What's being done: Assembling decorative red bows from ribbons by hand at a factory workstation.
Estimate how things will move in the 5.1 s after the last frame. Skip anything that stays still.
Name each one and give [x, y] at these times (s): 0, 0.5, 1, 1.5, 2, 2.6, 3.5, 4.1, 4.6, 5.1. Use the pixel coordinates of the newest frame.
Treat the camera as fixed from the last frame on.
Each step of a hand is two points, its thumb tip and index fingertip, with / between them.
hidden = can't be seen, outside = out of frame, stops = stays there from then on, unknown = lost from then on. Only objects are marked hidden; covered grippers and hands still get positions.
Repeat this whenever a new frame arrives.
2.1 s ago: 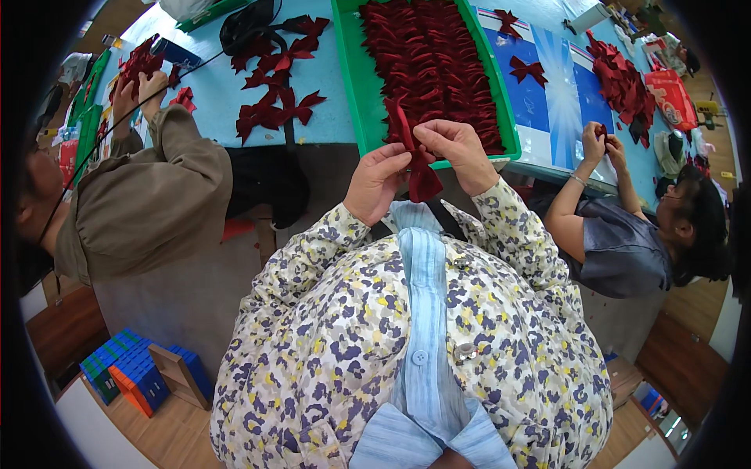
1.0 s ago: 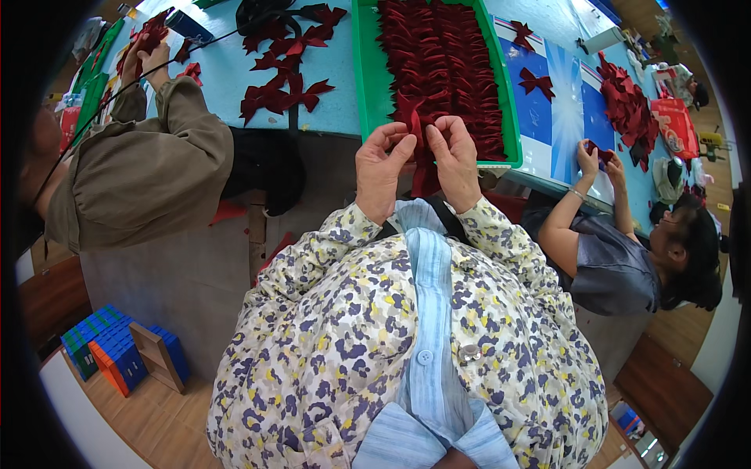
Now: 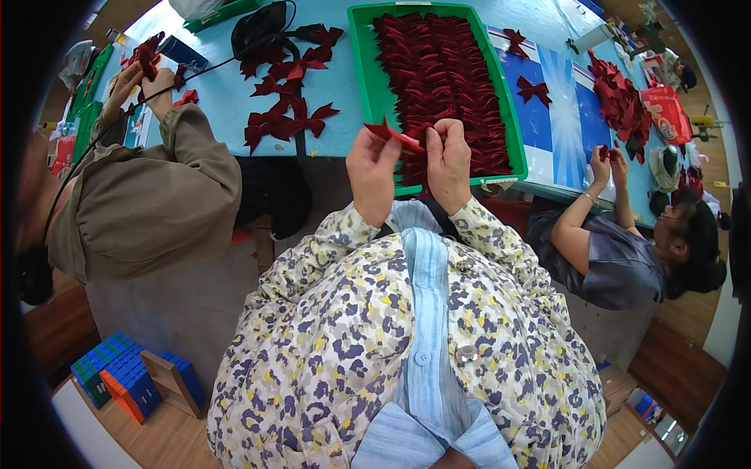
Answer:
dark red velvet ribbon: [415, 144] [416, 139] [422, 126] [415, 125] [415, 142] [436, 150] [360, 135] [314, 137] [331, 146] [347, 144]
left hand: [401, 139]/[396, 134] [402, 129]/[406, 133] [417, 131]/[419, 122] [400, 126]/[407, 116] [411, 135]/[417, 122] [432, 155]/[428, 131] [359, 146]/[353, 129] [314, 144]/[309, 136] [325, 154]/[324, 140] [336, 156]/[339, 136]
right hand: [430, 128]/[436, 130] [433, 123]/[438, 127] [437, 110]/[445, 104] [617, 328]/[606, 319] [645, 315]/[642, 297] [469, 137]/[467, 136] [373, 128]/[372, 129] [327, 129]/[326, 125] [332, 128]/[330, 116] [354, 157]/[359, 151]

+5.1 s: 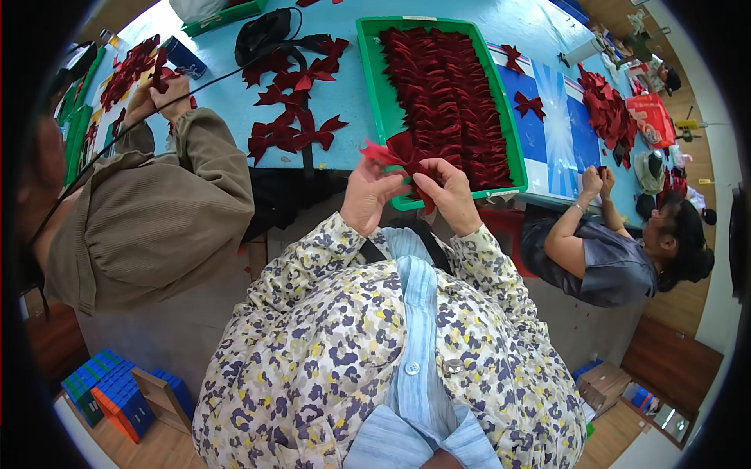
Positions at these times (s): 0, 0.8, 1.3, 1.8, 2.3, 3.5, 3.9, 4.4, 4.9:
dark red velvet ribbon: [407, 164] [412, 163] [421, 166] [422, 163] [433, 168] [404, 164] [415, 165] [406, 170] [407, 164]
left hand: [399, 177]/[396, 154] [404, 173]/[407, 166] [412, 177]/[415, 169] [414, 183]/[417, 173] [424, 183]/[423, 177] [388, 172]/[389, 169] [384, 170]/[398, 177] [394, 167]/[398, 163] [390, 165]/[392, 159]
right hand: [416, 178]/[417, 171] [421, 173]/[422, 162] [427, 173]/[427, 160] [434, 171]/[433, 160] [438, 173]/[438, 162] [421, 166]/[417, 162] [423, 168]/[424, 162] [436, 168]/[436, 161] [431, 171]/[433, 164]

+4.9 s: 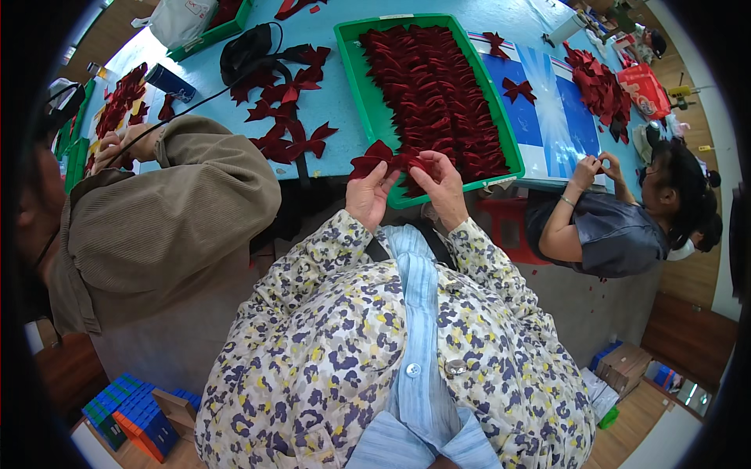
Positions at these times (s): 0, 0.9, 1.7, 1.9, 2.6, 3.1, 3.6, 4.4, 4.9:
dark red velvet ribbon: [395, 162] [398, 169] [416, 162] [425, 166] [393, 191] [395, 202] [385, 191] [406, 172] [405, 168]
left hand: [380, 164]/[381, 158] [393, 167]/[397, 164] [375, 162]/[361, 146] [417, 178]/[411, 160] [394, 178]/[391, 174] [393, 189]/[391, 184] [381, 180]/[379, 171] [403, 166]/[402, 160] [401, 155]/[402, 153]
right hand: [420, 166]/[422, 158] [423, 184]/[418, 175] [433, 152]/[436, 147] [431, 166]/[434, 160] [661, 261]/[630, 281] [668, 369]/[638, 365] [561, 357]/[529, 363] [416, 168]/[415, 174] [434, 157]/[428, 165]

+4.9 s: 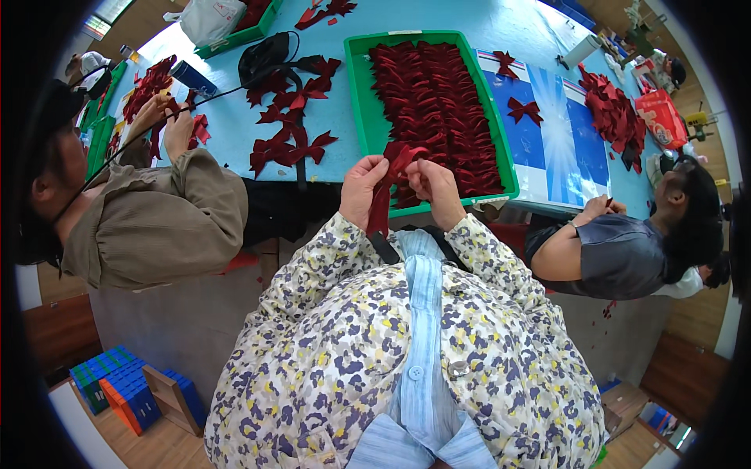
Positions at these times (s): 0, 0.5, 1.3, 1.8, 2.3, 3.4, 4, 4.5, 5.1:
dark red velvet ribbon: [388, 176] [419, 174] [383, 260] [395, 272] [409, 233] [415, 339] [410, 309] [422, 319] [426, 332]
left hand: [385, 162]/[387, 161] [412, 197]/[412, 196] [354, 334]/[358, 338] [368, 353]/[367, 353] [408, 250]/[401, 228] [401, 333]/[394, 329] [400, 312]/[394, 308] [407, 313]/[403, 308] [393, 324]/[394, 319]
right hand: [418, 166]/[412, 175] [448, 147]/[442, 154] [418, 139]/[417, 155] [389, 192]/[380, 199] [415, 226]/[412, 236] [431, 350]/[432, 348] [418, 332]/[420, 330] [432, 343]/[434, 341] [476, 351]/[473, 346]

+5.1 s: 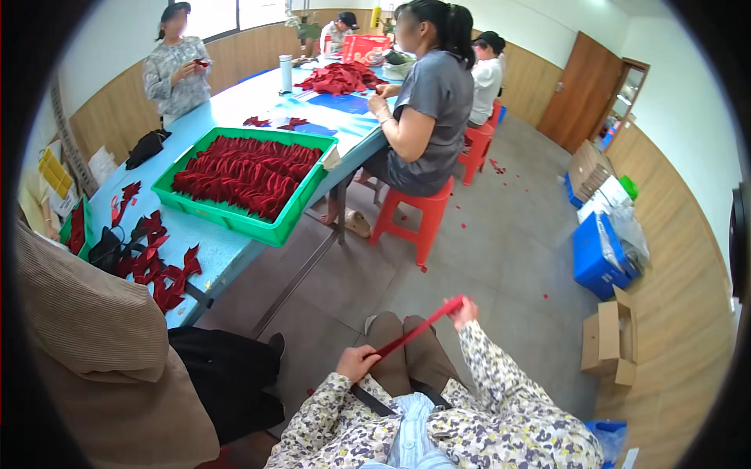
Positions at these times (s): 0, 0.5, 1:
dark red velvet ribbon: [413, 333] [456, 343] [449, 360]
left hand: [380, 356]/[376, 354] [401, 357]/[397, 359] [408, 361]/[404, 364]
right hand: [465, 296]/[459, 297] [539, 299]/[531, 302] [534, 331]/[535, 332]

